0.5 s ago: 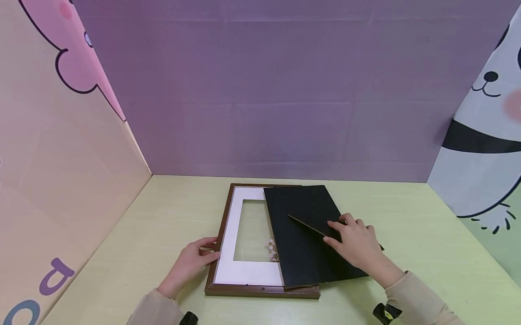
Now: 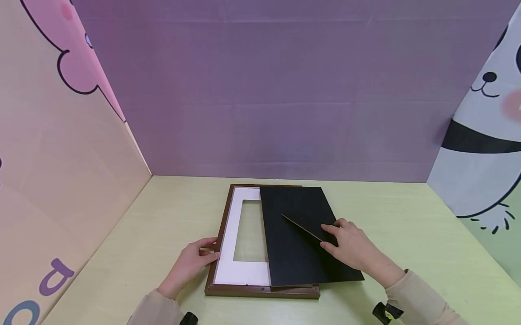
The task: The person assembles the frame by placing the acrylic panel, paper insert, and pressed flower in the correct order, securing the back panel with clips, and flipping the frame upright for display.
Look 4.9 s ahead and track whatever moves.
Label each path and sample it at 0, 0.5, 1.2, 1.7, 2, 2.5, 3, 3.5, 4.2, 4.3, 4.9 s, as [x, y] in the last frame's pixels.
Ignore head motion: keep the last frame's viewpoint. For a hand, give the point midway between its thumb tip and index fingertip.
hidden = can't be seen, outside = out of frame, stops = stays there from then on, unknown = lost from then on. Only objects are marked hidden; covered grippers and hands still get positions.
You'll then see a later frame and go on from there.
black back panel with stand: [303, 234] [294, 234] [288, 232] [276, 233] [269, 233] [264, 233] stops
left hand: [214, 244] [213, 244] [214, 244] [213, 244] [213, 244] [214, 244] [214, 243] [213, 242] [216, 244] [215, 244] [226, 252]
right hand: [314, 232] [300, 236] [292, 236] [279, 237] [272, 239] [266, 241] [266, 247] [286, 236] [292, 238] stops

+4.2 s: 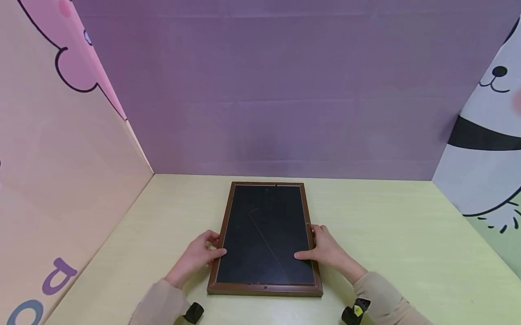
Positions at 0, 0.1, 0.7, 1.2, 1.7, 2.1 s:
left hand: [218, 243] [217, 243] [228, 252] [234, 252] [235, 252] [223, 225]

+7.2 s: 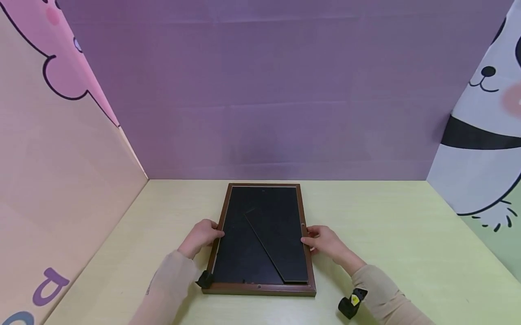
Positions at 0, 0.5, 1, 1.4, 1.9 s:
brown wooden picture frame: [261, 235] [264, 235] [266, 231] [268, 221] [270, 205]
black back panel with stand: [261, 233] [264, 233] [266, 229] [268, 220] [270, 205]
left hand: [216, 230] [217, 231] [217, 225] [219, 217] [220, 205]
right hand: [296, 233] [298, 233] [299, 227] [302, 220] [306, 207]

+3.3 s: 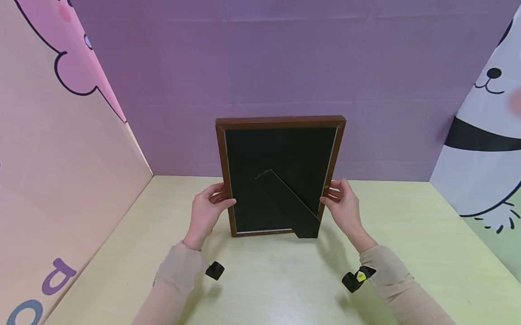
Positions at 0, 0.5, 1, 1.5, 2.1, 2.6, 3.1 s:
brown wooden picture frame: [278, 180] [279, 182] [279, 184] [285, 183] [289, 185] stops
black back panel with stand: [278, 181] [279, 184] [279, 186] [284, 188] [288, 190] stops
left hand: [225, 192] [227, 194] [225, 197] [229, 200] [233, 204] [232, 207] [236, 214]
right hand: [317, 192] [314, 200] [302, 225] [304, 242] [307, 251] [352, 183] [351, 163]

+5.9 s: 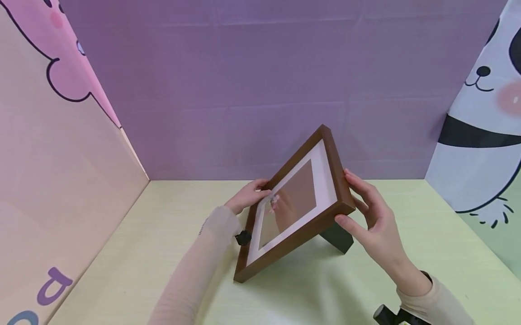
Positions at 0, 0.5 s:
right hand: [332, 195] [344, 189]

